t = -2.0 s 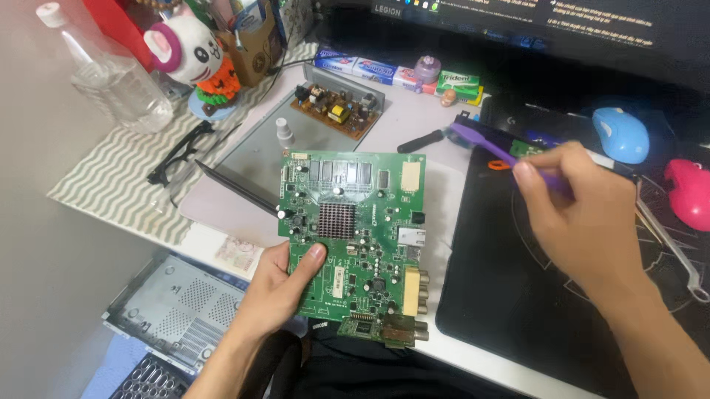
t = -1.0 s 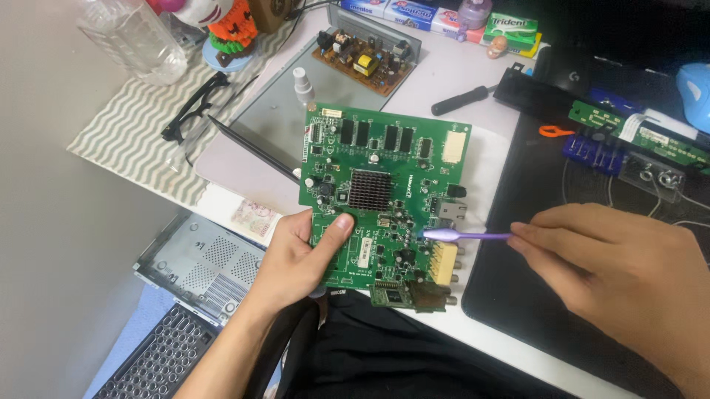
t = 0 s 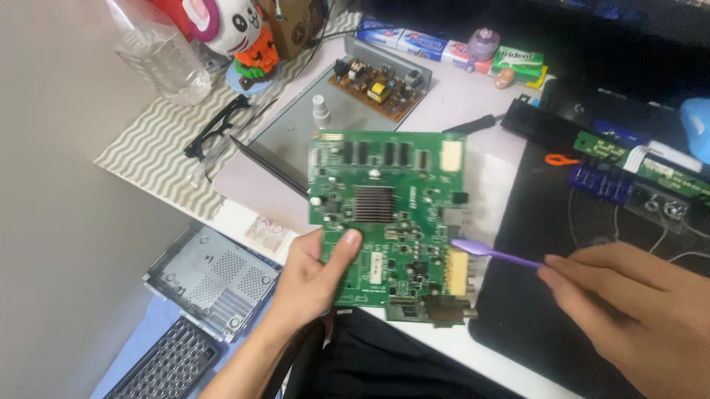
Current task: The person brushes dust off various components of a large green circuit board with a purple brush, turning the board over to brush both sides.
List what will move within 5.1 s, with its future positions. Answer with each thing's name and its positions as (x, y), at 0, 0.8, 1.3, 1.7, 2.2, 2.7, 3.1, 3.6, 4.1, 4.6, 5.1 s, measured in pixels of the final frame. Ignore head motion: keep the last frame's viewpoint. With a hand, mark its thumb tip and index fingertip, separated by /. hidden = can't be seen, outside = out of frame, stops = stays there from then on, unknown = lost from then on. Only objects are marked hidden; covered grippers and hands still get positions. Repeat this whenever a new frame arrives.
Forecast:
large green circuit board: (387, 222) (396, 225) (389, 226) (387, 224) (388, 222) (393, 225) (389, 222) (398, 225) (392, 218) (363, 198) (357, 201)
purple toothbrush: (528, 263) (571, 272) (532, 272) (533, 271) (534, 270) (543, 258) (541, 257) (532, 253) (545, 260) (478, 258) (461, 258)
left hand: (357, 235)/(315, 265) (362, 234)/(321, 262) (357, 232)/(327, 259) (354, 231)/(328, 259) (355, 232)/(330, 261) (358, 234)/(337, 261) (359, 230)/(327, 258) (364, 233)/(325, 262) (362, 228)/(326, 257) (356, 225)/(329, 277) (354, 233)/(330, 286)
right hand: (545, 274)/(548, 263) (596, 291)/(596, 268) (550, 279)/(547, 263) (542, 278)/(541, 269) (545, 276)/(546, 267) (553, 259)/(556, 253) (551, 263)/(552, 261) (541, 257)/(544, 256) (565, 269)/(561, 258) (490, 289)/(481, 270) (473, 286)/(463, 265)

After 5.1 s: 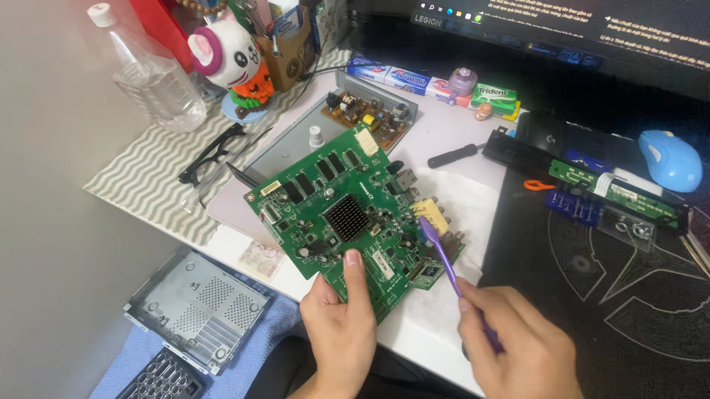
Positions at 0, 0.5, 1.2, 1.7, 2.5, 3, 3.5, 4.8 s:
large green circuit board: (353, 226) (362, 229) (387, 178) (379, 180) (391, 188) (391, 189) (388, 179) (491, 233)
purple toothbrush: (454, 279) (431, 276) (502, 342) (490, 304) (506, 321) (483, 331) (550, 333) (653, 189)
left hand: (350, 257)/(328, 310) (365, 268)/(338, 327) (383, 209)/(382, 248) (374, 208)/(376, 244) (383, 209)/(380, 246) (383, 210)/(380, 246) (379, 208)/(387, 236) (360, 180)/(383, 165)
right hand: (465, 306)/(455, 286) (432, 316)/(431, 288) (519, 361)/(501, 338) (500, 319)/(492, 310) (514, 330)/(507, 322) (502, 339)/(495, 327) (566, 341)/(553, 326) (603, 190)/(624, 224)

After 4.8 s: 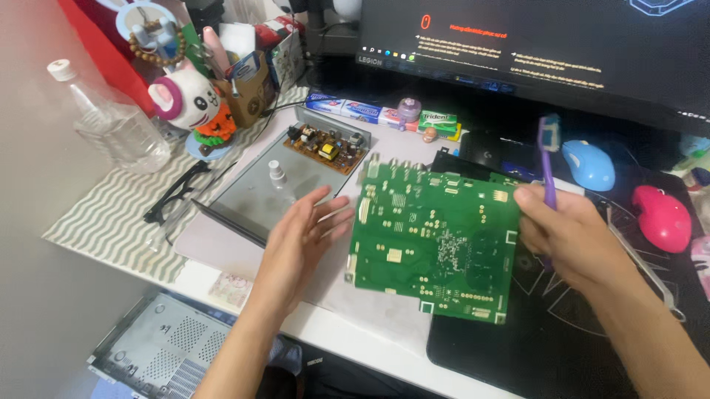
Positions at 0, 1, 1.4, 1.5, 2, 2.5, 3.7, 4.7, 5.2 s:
large green circuit board: (433, 241) (399, 232) (394, 225) (397, 223) (395, 228) (394, 213) (378, 222) (365, 216) (362, 200)
purple toothbrush: (549, 191) (472, 161) (449, 200) (391, 226) (452, 188) (348, 255) (414, 218) (365, 295) (376, 312)
left hand: (309, 204)/(332, 188) (298, 194)/(338, 195) (291, 203)/(332, 197) (290, 208)/(328, 199) (293, 215)/(329, 204) (288, 224)/(321, 206) (273, 223)/(310, 209) (259, 216)/(309, 197) (250, 216)/(293, 205)
right hand: (514, 194)/(534, 221) (466, 176)/(462, 161) (453, 221)/(452, 217) (412, 251)/(403, 234) (448, 219)/(436, 201) (384, 263)/(369, 249) (419, 250)/(417, 246) (407, 301)/(399, 292) (401, 327)/(401, 315)

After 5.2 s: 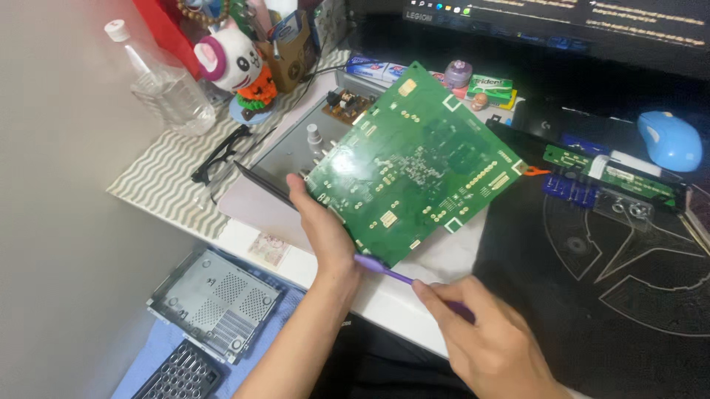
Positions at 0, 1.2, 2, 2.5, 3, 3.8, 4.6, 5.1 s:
large green circuit board: (407, 168) (398, 172) (403, 186) (403, 192) (405, 194) (395, 203) (396, 204) (317, 161)
purple toothbrush: (414, 285) (534, 230) (471, 247) (448, 240) (443, 244) (501, 163) (435, 189) (540, 227)
left hand: (293, 179)/(336, 170) (285, 179)/(324, 175) (292, 179)/(336, 174) (296, 179)/(337, 177) (298, 179)/(341, 176) (291, 180)/(329, 180) (297, 184)/(335, 189) (223, 164)/(244, 151)
right hand: (440, 302)/(440, 290) (516, 244)/(531, 259) (503, 251)/(498, 243) (481, 231)/(486, 247) (491, 243)/(496, 238) (508, 179)/(497, 159) (468, 200)/(458, 187) (542, 238)/(540, 229)

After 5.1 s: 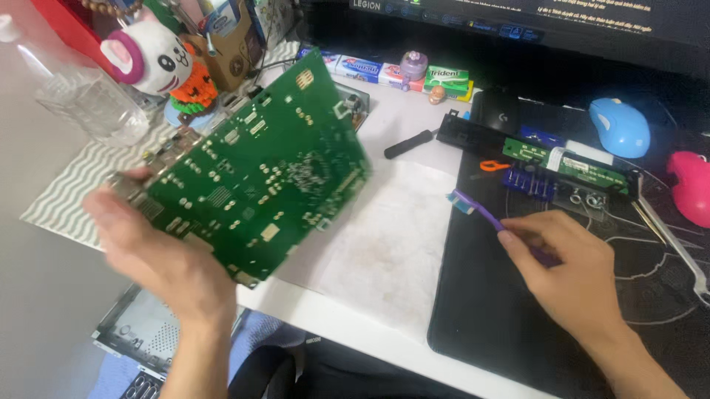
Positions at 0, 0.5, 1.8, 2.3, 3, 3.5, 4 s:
large green circuit board: (253, 175) (279, 219) (217, 194) stops
purple toothbrush: (499, 227) (492, 240) (480, 249) (432, 233) (452, 240) (480, 255) (465, 217)
left hand: (110, 202)/(150, 176) (264, 284)/(278, 266) (241, 267)/(233, 210) (416, 256)/(377, 181) (417, 269)/(382, 196) (418, 272)/(383, 199) (225, 270)/(233, 276)
right hand: (502, 238)/(499, 229) (492, 248)/(489, 240) (482, 259)/(476, 251) (437, 239)/(433, 235) (461, 251)/(455, 248) (483, 265)/(477, 259) (462, 238)/(457, 235)

